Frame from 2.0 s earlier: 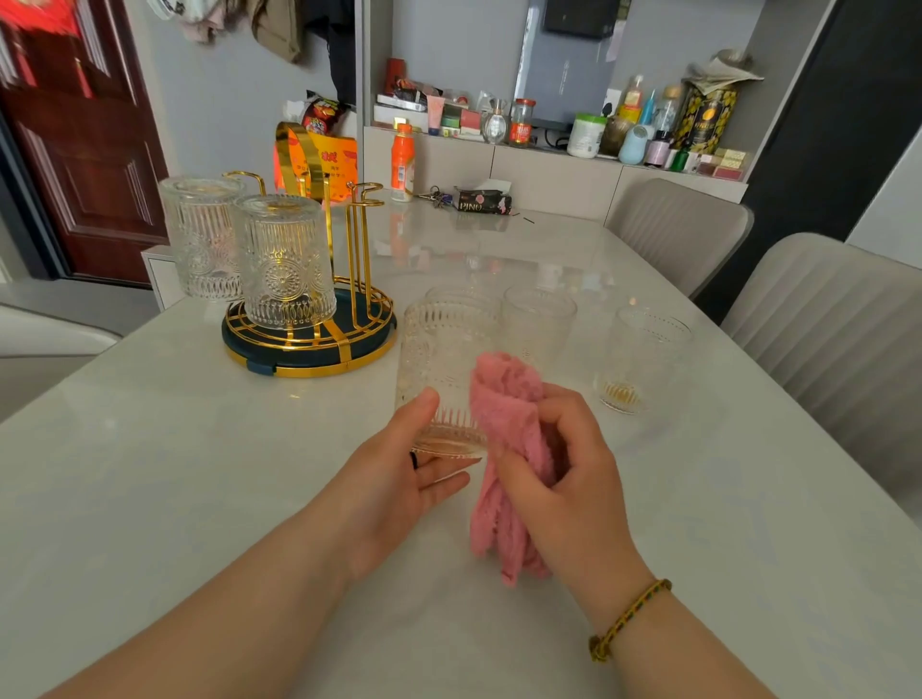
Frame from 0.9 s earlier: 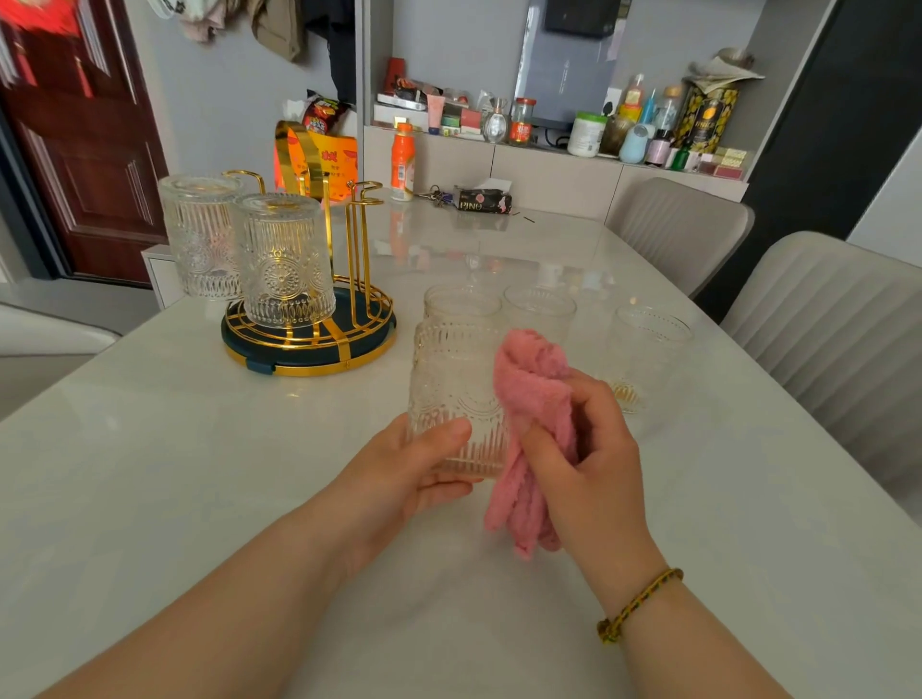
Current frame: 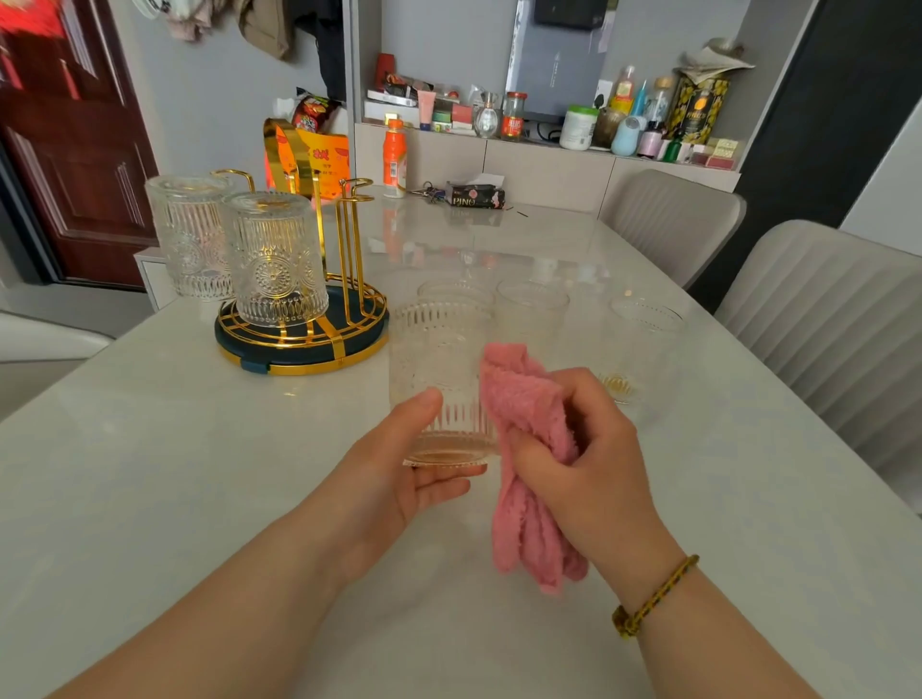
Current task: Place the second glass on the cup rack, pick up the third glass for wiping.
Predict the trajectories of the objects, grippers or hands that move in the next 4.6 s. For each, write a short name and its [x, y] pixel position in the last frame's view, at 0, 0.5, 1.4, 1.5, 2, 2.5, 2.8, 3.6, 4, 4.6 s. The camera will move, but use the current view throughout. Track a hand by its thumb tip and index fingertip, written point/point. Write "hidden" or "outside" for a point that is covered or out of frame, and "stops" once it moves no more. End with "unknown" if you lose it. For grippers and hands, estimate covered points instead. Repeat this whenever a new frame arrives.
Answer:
clear embossed drinking glass: [444, 382] [457, 384] [438, 376] [454, 387] [438, 366] [448, 362] [447, 371] [435, 362] [475, 381] [465, 412]
pink cloth: [530, 454] [530, 447] [498, 449] [507, 423] [499, 436] [506, 443] [506, 437] [506, 440] [562, 421] [562, 437]
left hand: [472, 412]/[476, 401] [436, 396]/[470, 401] [456, 420]/[474, 403] [488, 436]/[490, 416] [448, 406]/[479, 394] [441, 378]/[447, 363] [483, 430]/[477, 392] [451, 407]/[481, 388] [455, 430]/[495, 390] [434, 456]/[455, 380]
right hand: [495, 432]/[520, 423] [509, 401]/[527, 396] [477, 436]/[486, 420] [496, 434]/[490, 393] [484, 438]/[471, 408] [482, 421]/[528, 379] [474, 429]/[527, 365] [471, 448]/[520, 367] [545, 379]/[587, 356] [536, 423]/[540, 384]

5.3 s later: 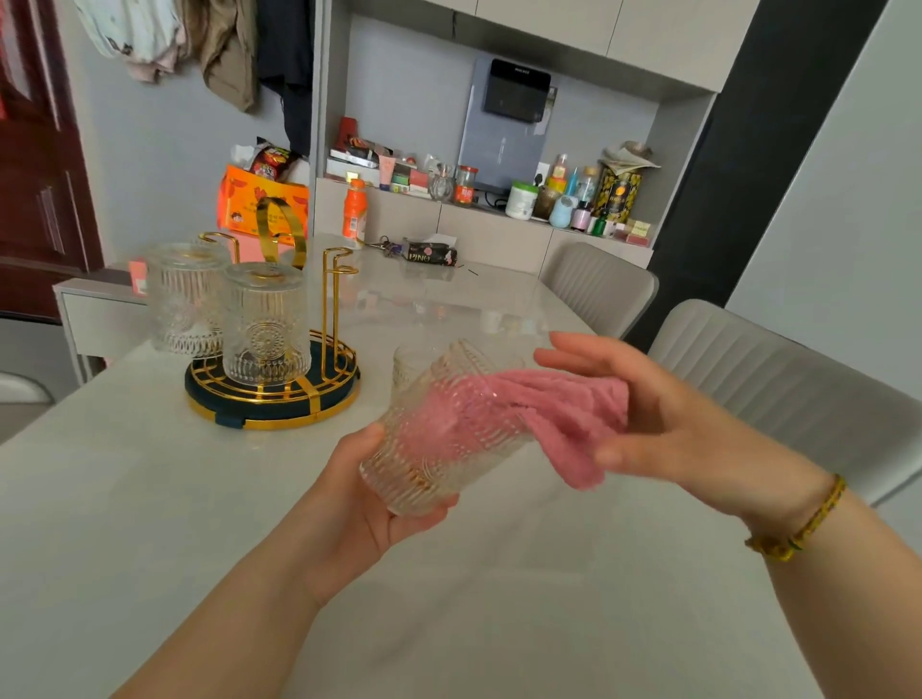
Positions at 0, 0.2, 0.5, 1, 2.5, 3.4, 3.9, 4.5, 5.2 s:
clear embossed drinking glass: [448, 428] [472, 461] [468, 465] [497, 495] [496, 495] [479, 499] [497, 498] [501, 493] [508, 486]
pink cloth: [521, 418] [510, 435] [477, 449] [504, 497] [505, 500] [491, 498] [505, 504] [504, 499] [509, 490]
left hand: [409, 417]/[448, 424] [431, 455]/[468, 444] [411, 445]/[453, 448] [472, 551]/[473, 455] [469, 555]/[457, 408] [468, 472]/[461, 457] [470, 544]/[457, 425] [465, 540]/[456, 414] [465, 499]/[466, 417]
right hand: [568, 462]/[531, 351] [535, 436]/[515, 388] [493, 439]/[470, 418] [498, 482]/[484, 470] [497, 497]/[487, 468] [473, 536]/[473, 485] [506, 500]/[497, 481] [493, 502]/[482, 465] [506, 485]/[482, 449]

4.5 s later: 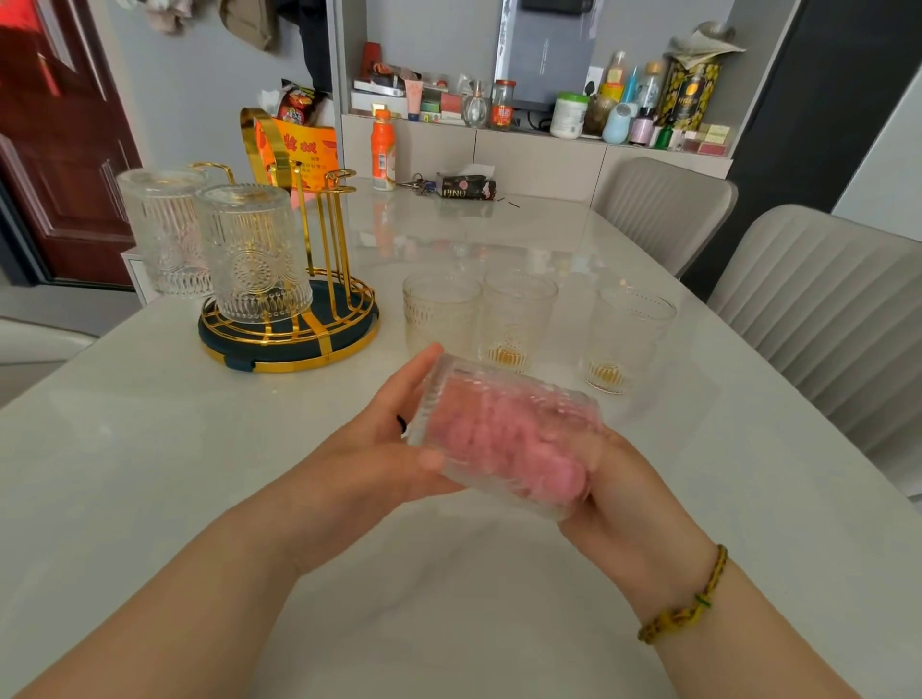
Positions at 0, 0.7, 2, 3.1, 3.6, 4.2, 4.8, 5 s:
clear embossed drinking glass: [506, 434] [511, 425] [439, 410] [442, 346] [370, 344] [396, 351] [404, 352] [372, 340]
pink cloth: [511, 441] [520, 431] [475, 419] [516, 447] [492, 483] [506, 476] [514, 473] [459, 508]
left hand: [451, 490]/[455, 342] [438, 440]/[467, 345] [381, 368]/[431, 371] [401, 406]/[448, 348] [448, 435]/[454, 354] [471, 457]/[426, 357] [474, 454]/[426, 350] [444, 426]/[404, 338]
right hand: [498, 444]/[484, 401] [512, 425]/[488, 382] [504, 459]/[484, 388] [514, 420]/[485, 397] [463, 462]/[457, 434] [474, 447]/[470, 407] [480, 445]/[480, 419] [436, 494]/[431, 445]

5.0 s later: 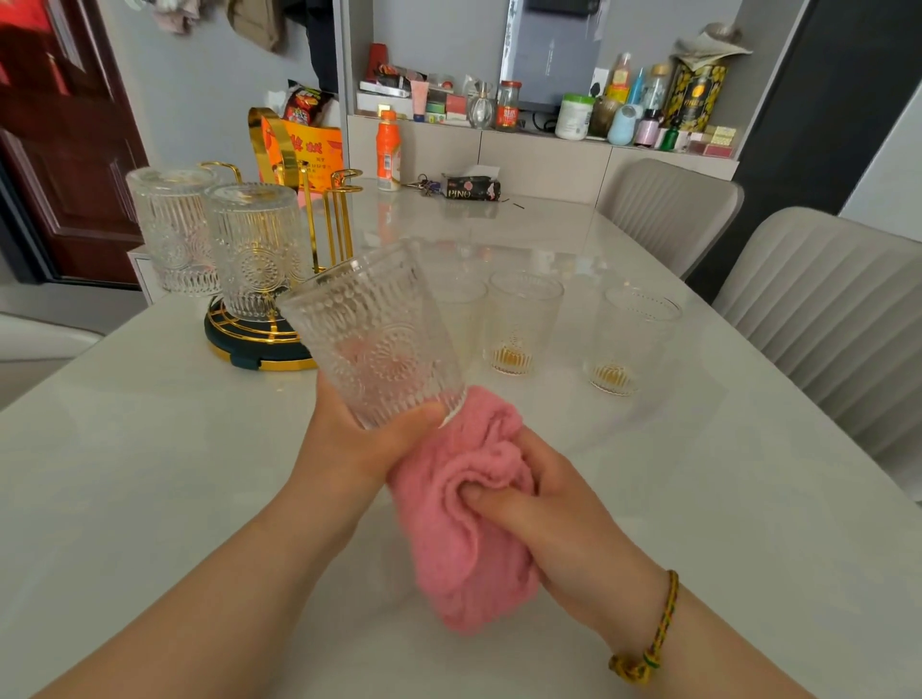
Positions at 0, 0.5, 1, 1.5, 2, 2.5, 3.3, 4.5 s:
clear embossed drinking glass: [379, 339] [489, 414] [504, 444] [509, 449] [490, 436] [480, 452] [495, 445] [480, 432]
pink cloth: [465, 507] [628, 367] [603, 428] [594, 462] [537, 498] [547, 467] [510, 528] [535, 484]
left hand: [451, 424]/[411, 337] [494, 523]/[463, 361] [489, 552]/[488, 400] [519, 440]/[486, 371] [462, 430]/[446, 360] [439, 372]/[446, 381] [467, 425]/[464, 344] [441, 362]/[440, 346]
right hand: [443, 493]/[437, 443] [587, 374]/[628, 327] [589, 361]/[609, 374] [540, 402]/[563, 386] [514, 397]/[492, 404] [512, 406]/[530, 402] [489, 428]/[471, 429] [516, 399]/[495, 397]

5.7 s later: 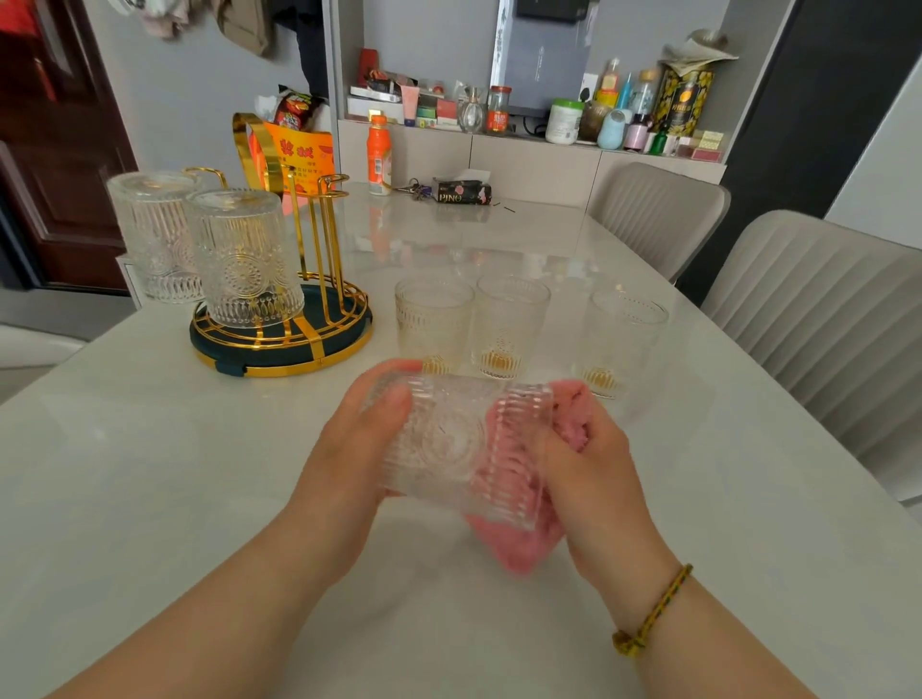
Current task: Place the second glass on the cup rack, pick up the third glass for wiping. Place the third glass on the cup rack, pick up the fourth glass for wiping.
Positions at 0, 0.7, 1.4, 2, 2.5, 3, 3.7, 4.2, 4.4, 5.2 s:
clear embossed drinking glass: [461, 445] [453, 433] [302, 138] [328, 167] [333, 241] stops
clear embossed drinking glass: [434, 327] [434, 327] [434, 327] [434, 327] [434, 327] [434, 327] [433, 330] [427, 324] [415, 343] [450, 441]
pink cloth: [529, 476] [496, 529] [514, 468] [521, 463] [526, 451] [526, 445] [563, 431] [547, 443] [568, 431] [536, 446]
left hand: [430, 391]/[439, 361] [431, 405]/[418, 349] [332, 88]/[236, 12] [380, 154]/[321, 85] [389, 209]/[340, 165] [403, 216]/[370, 161] [456, 372]/[413, 310] [455, 351]/[416, 310] [437, 356]/[415, 328] [459, 470]/[469, 444]
right hand: [495, 412]/[508, 406] [475, 424]/[458, 425] [517, 411]/[490, 391] [521, 398]/[499, 395] [563, 441]/[496, 391] [531, 457]/[518, 359] [539, 388]/[569, 366] [506, 416]/[548, 362] [553, 381]/[570, 353] [503, 413]/[524, 384]

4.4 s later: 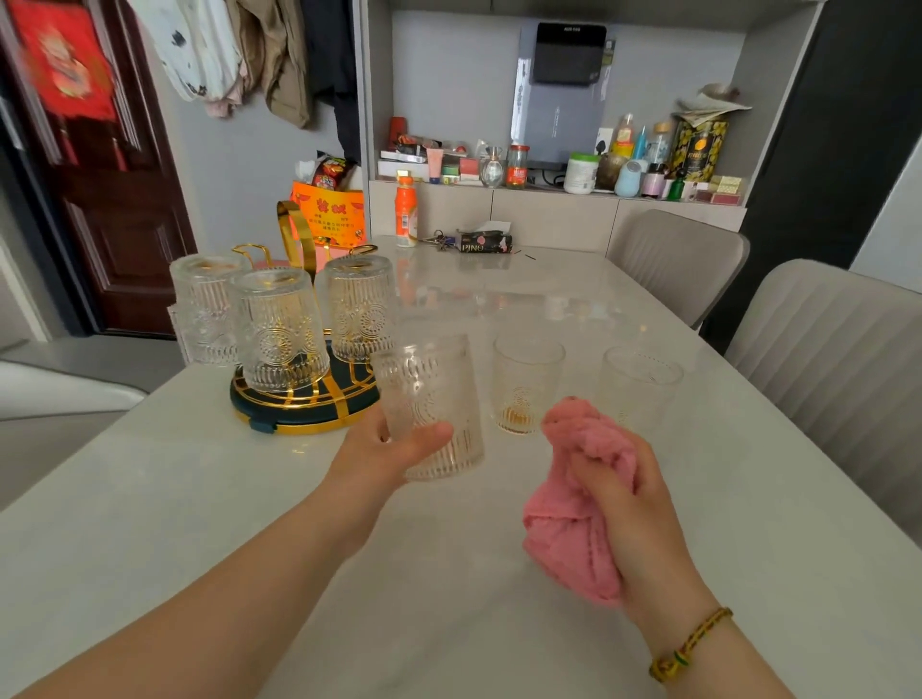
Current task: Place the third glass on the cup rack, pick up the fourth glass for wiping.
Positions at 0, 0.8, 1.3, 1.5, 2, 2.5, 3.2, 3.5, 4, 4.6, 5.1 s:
clear embossed drinking glass: [432, 409] [465, 510] [473, 520] [437, 488] [449, 492] [432, 478] [436, 479] [461, 501] [442, 484] [438, 460] [452, 485]
pink cloth: [579, 499] [545, 519] [556, 522] [526, 557] [544, 540] [520, 534] [529, 554] [527, 530] [496, 568] [505, 553] [532, 545]
left hand: [453, 422]/[433, 392] [469, 544]/[482, 511] [471, 559]/[486, 514] [464, 508]/[464, 500] [457, 514]/[465, 490] [429, 511]/[450, 469] [460, 508]/[467, 495] [452, 539]/[483, 503] [469, 528]/[454, 486] [394, 483]/[443, 463] [475, 564]/[467, 479]
right hand: [564, 448]/[579, 420] [513, 484]/[532, 456] [523, 483]/[550, 460] [493, 485]/[507, 491] [519, 477]/[513, 465] [537, 501]/[512, 496] [502, 497]/[507, 489] [509, 502]/[514, 467] [480, 527]/[479, 496] [499, 503]/[510, 489] [517, 482]/[526, 481]

